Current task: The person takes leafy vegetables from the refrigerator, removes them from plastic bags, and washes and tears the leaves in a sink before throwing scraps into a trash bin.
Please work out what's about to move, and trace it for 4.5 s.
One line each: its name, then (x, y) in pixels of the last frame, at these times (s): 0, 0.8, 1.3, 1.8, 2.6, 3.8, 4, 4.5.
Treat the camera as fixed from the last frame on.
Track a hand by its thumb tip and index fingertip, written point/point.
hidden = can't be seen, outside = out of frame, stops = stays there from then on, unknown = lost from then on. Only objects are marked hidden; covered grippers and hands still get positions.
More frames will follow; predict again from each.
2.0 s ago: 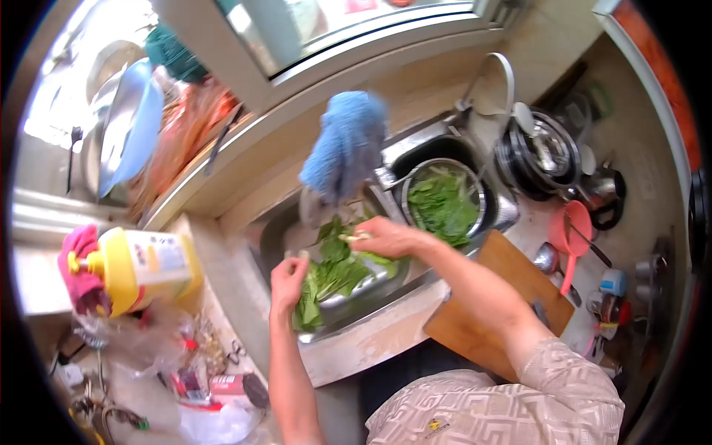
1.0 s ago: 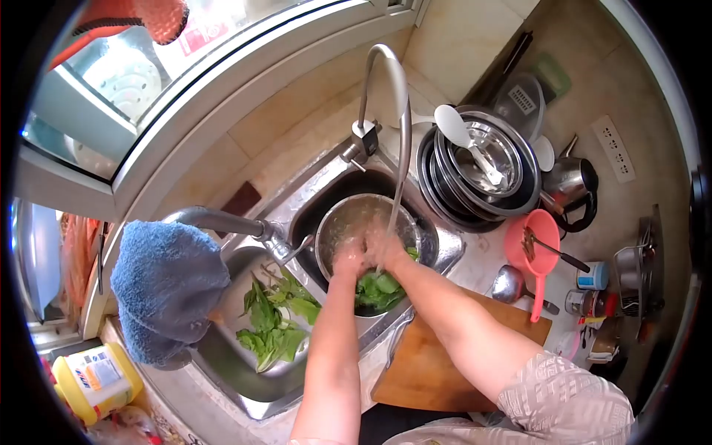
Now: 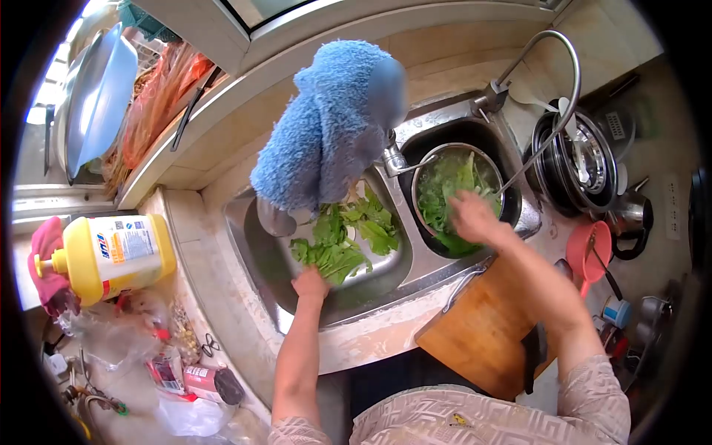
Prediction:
leafy green vegetable head: (332, 257) (338, 287) (333, 287) (318, 255) (298, 279) (305, 296) (302, 284) (318, 302)
left hand: (322, 276)/(316, 270) (323, 274)/(317, 254) (305, 259)/(314, 259) (291, 267)/(284, 268) (273, 286)/(266, 270) (290, 294)/(286, 280) (281, 289)/(281, 279) (288, 288)/(298, 277)
right hand: (459, 220)/(454, 201) (331, 275)/(334, 265) (329, 269)/(330, 252) (319, 264)/(319, 253) (313, 299)/(311, 286) (299, 313)/(307, 303) (305, 304)/(316, 298) (303, 294)/(308, 282)

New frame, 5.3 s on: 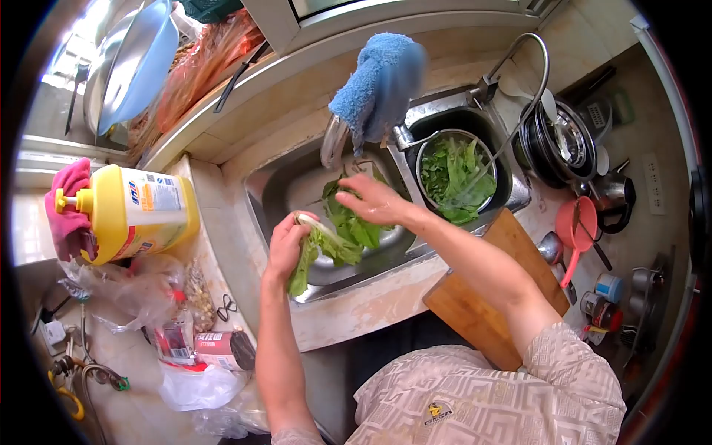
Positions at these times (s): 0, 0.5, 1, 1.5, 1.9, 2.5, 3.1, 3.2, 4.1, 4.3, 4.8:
leafy green vegetable head: (325, 244) (374, 229) (369, 228) (376, 219) (404, 222) (413, 233) (461, 177) (463, 183) (456, 185) (458, 174) (455, 180)
bunch of vegetable scraps: (356, 211) (356, 211) (356, 211) (356, 211) (356, 211) (356, 211) (356, 211) (356, 211) (356, 211) (356, 211) (374, 187)
left hand: (308, 228)/(315, 218) (302, 229)/(312, 230) (350, 209)/(353, 213) (366, 209)/(362, 213) (397, 195)/(396, 199) (395, 221)/(393, 220) (461, 174)/(450, 149) (461, 191)/(468, 156) (444, 188)/(445, 165) (449, 189)/(450, 179) (384, 216)/(365, 192)
right hand: (339, 200)/(341, 185) (366, 218)/(369, 233) (369, 212)/(378, 224) (378, 202)/(378, 206) (409, 206)/(409, 213) (400, 219)/(398, 236) (460, 198)/(469, 168) (466, 208)/(465, 176) (463, 207)/(460, 177) (466, 198)/(458, 176) (437, 205)/(443, 205)

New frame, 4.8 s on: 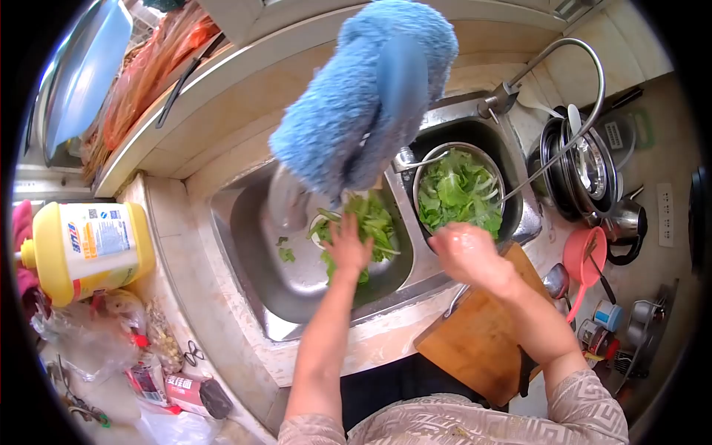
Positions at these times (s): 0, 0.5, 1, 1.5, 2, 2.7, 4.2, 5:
bunch of vegetable scraps: (362, 231) (350, 252) (351, 266) (358, 261) (353, 269) (353, 254) (351, 267) (350, 270)
left hand: (372, 241)/(351, 213) (334, 244)/(321, 229) (317, 252)/(301, 248) (318, 244)/(310, 243) (323, 259)/(313, 240) (336, 239)/(353, 247) (344, 269)/(342, 254) (345, 269)/(341, 257)
right hand: (439, 244)/(446, 243) (353, 220)/(352, 195) (330, 239)/(320, 230) (351, 197)/(348, 188) (346, 254)/(338, 232) (335, 285)/(341, 281) (365, 245)/(362, 240) (368, 253)/(364, 242)

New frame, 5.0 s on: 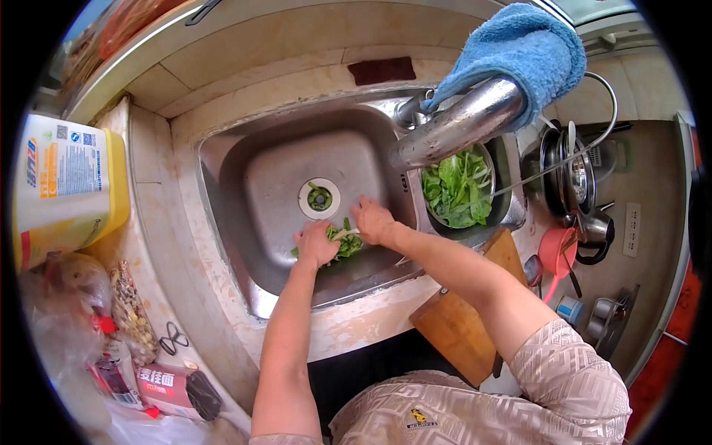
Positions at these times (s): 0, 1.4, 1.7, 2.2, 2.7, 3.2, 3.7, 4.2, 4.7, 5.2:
bunch of vegetable scraps: (340, 241) (319, 245) (329, 231) (378, 260) (424, 329) (479, 440) (452, 437) (439, 434) (423, 400) (420, 398)
left hand: (336, 240)/(331, 227) (300, 242)/(323, 223) (309, 218)/(327, 212) (294, 215)/(284, 210) (328, 255)/(323, 248) (435, 411)/(447, 400) unknown
right hand: (362, 225)/(358, 213) (322, 242)/(318, 243) (327, 227)/(325, 232) (385, 226)/(371, 235) (438, 295)/(414, 307) (495, 434)/(490, 426) unknown

